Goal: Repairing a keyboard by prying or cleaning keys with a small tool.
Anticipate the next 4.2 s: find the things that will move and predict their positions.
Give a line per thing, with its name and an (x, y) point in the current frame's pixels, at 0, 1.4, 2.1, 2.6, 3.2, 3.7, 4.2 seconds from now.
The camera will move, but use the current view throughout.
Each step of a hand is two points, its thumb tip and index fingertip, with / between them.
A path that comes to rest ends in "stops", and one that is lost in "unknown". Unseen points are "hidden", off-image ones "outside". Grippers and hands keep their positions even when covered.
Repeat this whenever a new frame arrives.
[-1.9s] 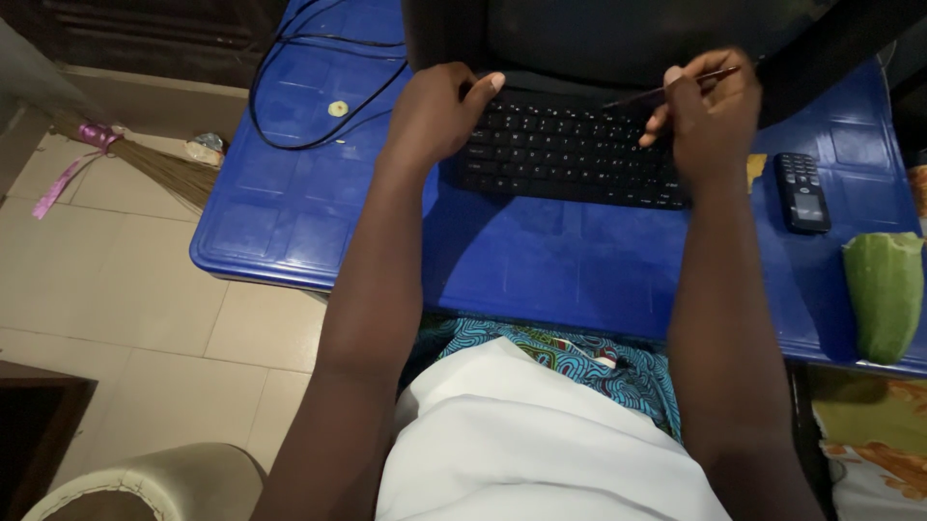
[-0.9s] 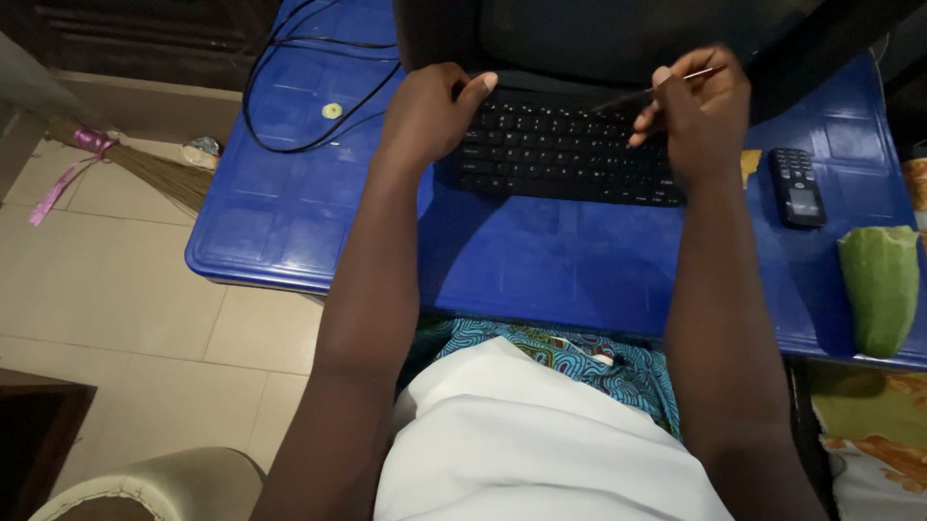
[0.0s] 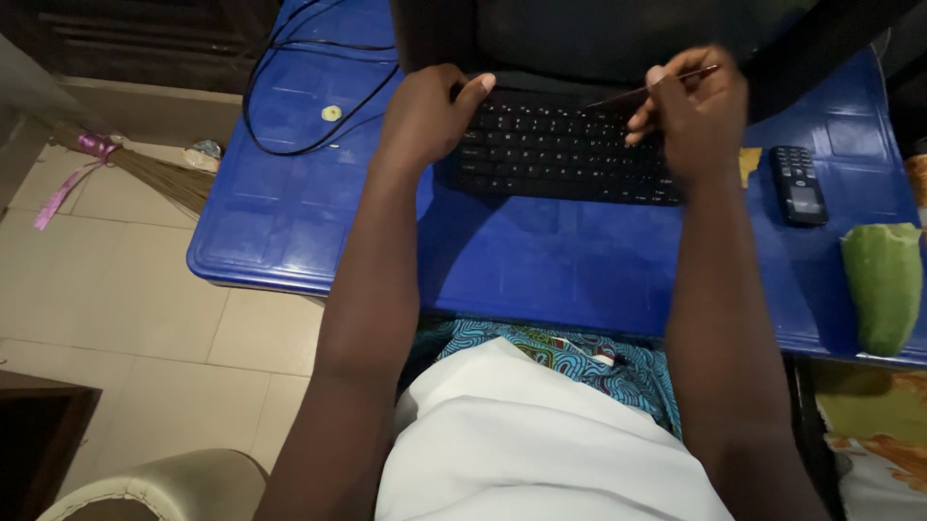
thin dark red pick tool: (647, 88) (668, 89) (695, 85) (698, 88) (718, 92) (706, 93) (704, 93)
right hand: (654, 68)/(665, 71) (679, 64)/(685, 68) (708, 61)/(714, 71) (710, 61)/(721, 67) (738, 67)/(736, 72) (724, 73)/(718, 79) (721, 76)/(719, 76)

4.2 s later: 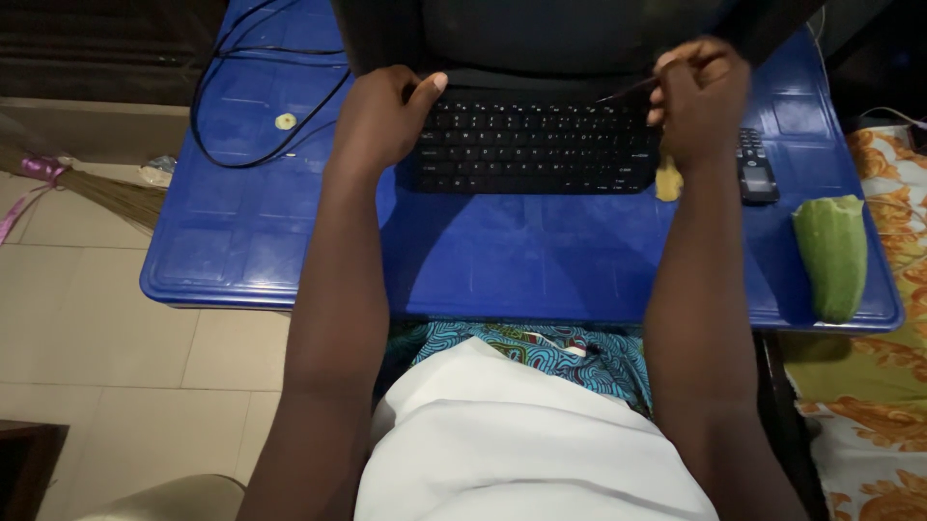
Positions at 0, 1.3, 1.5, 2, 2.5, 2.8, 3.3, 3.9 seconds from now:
thin dark red pick tool: (656, 80) (677, 75) (669, 73) (660, 76) (612, 91) stops
right hand: (670, 62)/(669, 62) (689, 49)/(683, 66) (682, 51)/(678, 64) (670, 51)/(665, 68) (618, 71)/(617, 83) (604, 77)/(601, 88) (609, 72)/(603, 85) (613, 73)/(606, 82)

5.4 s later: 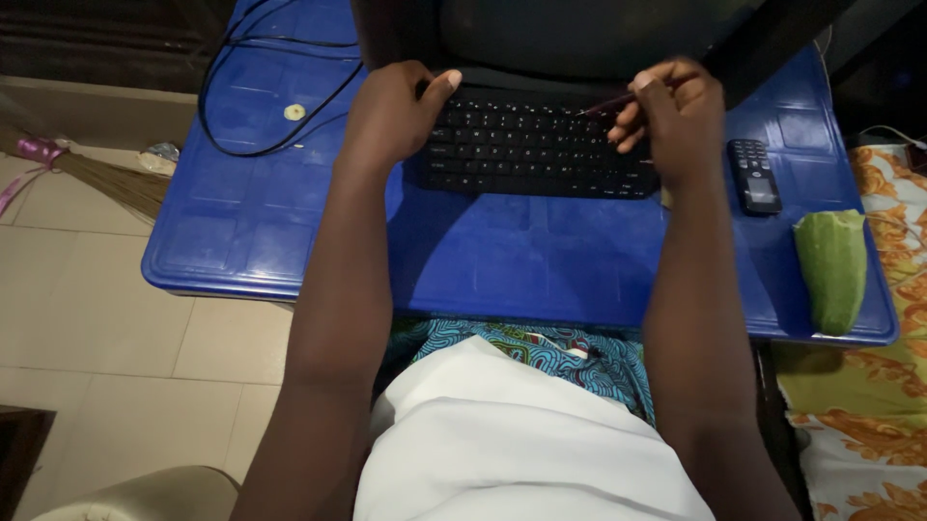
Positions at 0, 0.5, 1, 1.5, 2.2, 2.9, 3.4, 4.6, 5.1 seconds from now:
thin dark red pick tool: (637, 95) (635, 95) (632, 95) (648, 97) (627, 99) (638, 99) (637, 97) (600, 103) (599, 102)
right hand: (640, 74)/(633, 87) (637, 74)/(630, 88) (637, 76)/(629, 87) (654, 75)/(648, 86) (637, 76)/(629, 91) (644, 79)/(637, 88) (642, 75)/(636, 89) (605, 86)/(601, 95) (605, 85)/(599, 94)

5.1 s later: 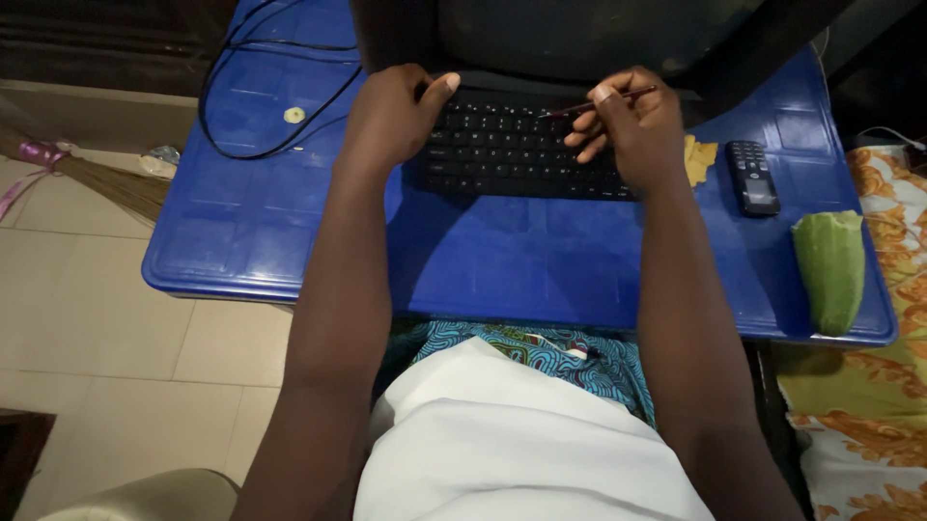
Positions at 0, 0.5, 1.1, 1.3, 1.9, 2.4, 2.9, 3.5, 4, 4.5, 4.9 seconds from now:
thin dark red pick tool: (597, 103) (596, 103) (597, 102) (591, 102) (592, 103) (576, 105) (578, 104) (579, 100) stops
left hand: (455, 77)/(435, 89) (455, 75)/(433, 91) (454, 76)/(436, 91) (453, 77)/(431, 95) (455, 79)/(435, 92) (454, 76)/(434, 92) (454, 76)/(435, 88) (455, 72)/(436, 88) (460, 71)/(438, 86) (661, 205)/(656, 172) (650, 182)/(651, 145)
right hand: (602, 86)/(596, 95) (604, 86)/(596, 95) (603, 86)/(596, 96) (596, 86)/(590, 96) (600, 86)/(592, 96) (580, 92)/(575, 96) (583, 89)/(580, 94) (582, 87)/(578, 92) (588, 86)/(583, 92) (585, 84)/(580, 89) (585, 77)/(579, 79)

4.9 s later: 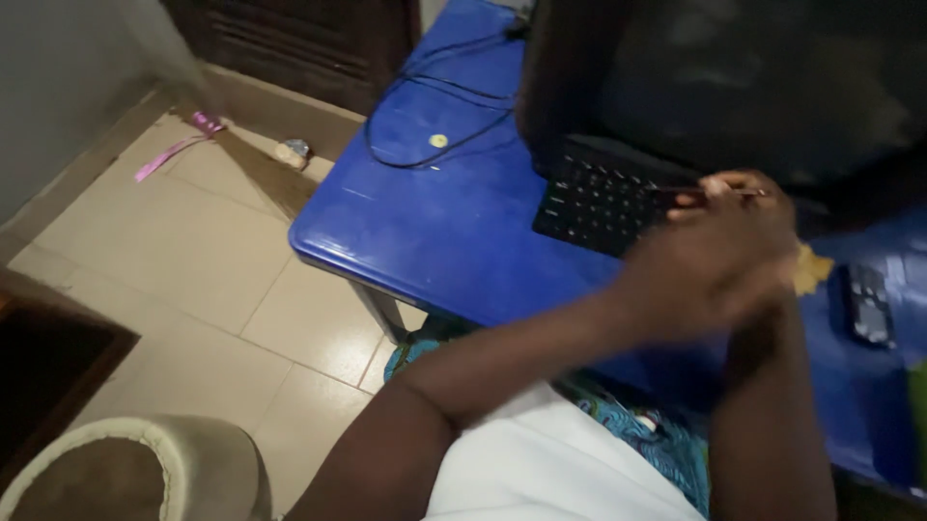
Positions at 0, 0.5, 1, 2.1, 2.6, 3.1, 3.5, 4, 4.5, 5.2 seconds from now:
thin dark red pick tool: (707, 191) (694, 194) (688, 195) (713, 197) (704, 196) (692, 197) (700, 197) (699, 198) (700, 198) (713, 200)
left hand: (778, 281)/(784, 249) (624, 103)/(614, 110) (586, 105)/(569, 121) (607, 141)/(567, 150) (608, 143)/(572, 159) (608, 143)/(570, 168) (610, 143)/(567, 152) (610, 144)/(575, 147) (608, 144)/(569, 160) (606, 140)/(569, 149)
right hand: (715, 176)/(707, 176) (702, 185)/(695, 186) (697, 184)/(690, 186) (721, 185)/(710, 191) (713, 186)/(702, 191) (703, 187)/(695, 192) (713, 185)/(703, 192) (711, 187)/(703, 192) (711, 186)/(703, 189) (720, 189)/(711, 192)

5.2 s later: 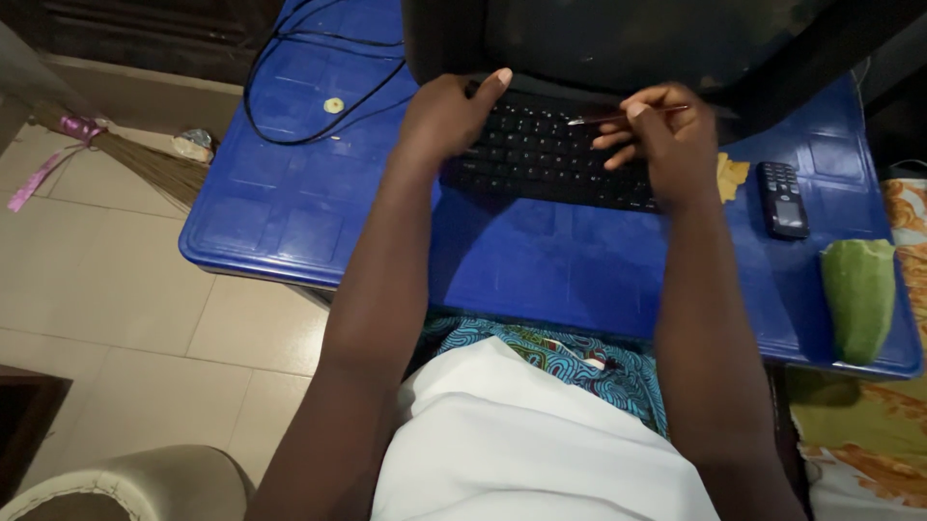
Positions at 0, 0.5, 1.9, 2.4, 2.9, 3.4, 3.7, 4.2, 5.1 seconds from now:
thin dark red pick tool: (627, 116) (625, 117) (607, 121) stops
left hand: (505, 68)/(472, 85) (505, 76)/(468, 106) (506, 76)/(473, 107) (507, 79)/(474, 109) (507, 81)/(472, 119) (508, 79)/(469, 110) stops
right hand: (631, 103)/(624, 108) (633, 105)/(625, 108) (608, 114)/(596, 113) (610, 113)/(599, 112) (610, 111)/(599, 112) (618, 110)/(607, 113) (623, 110)/(612, 112) (621, 111)/(610, 115) (614, 110)/(601, 113)

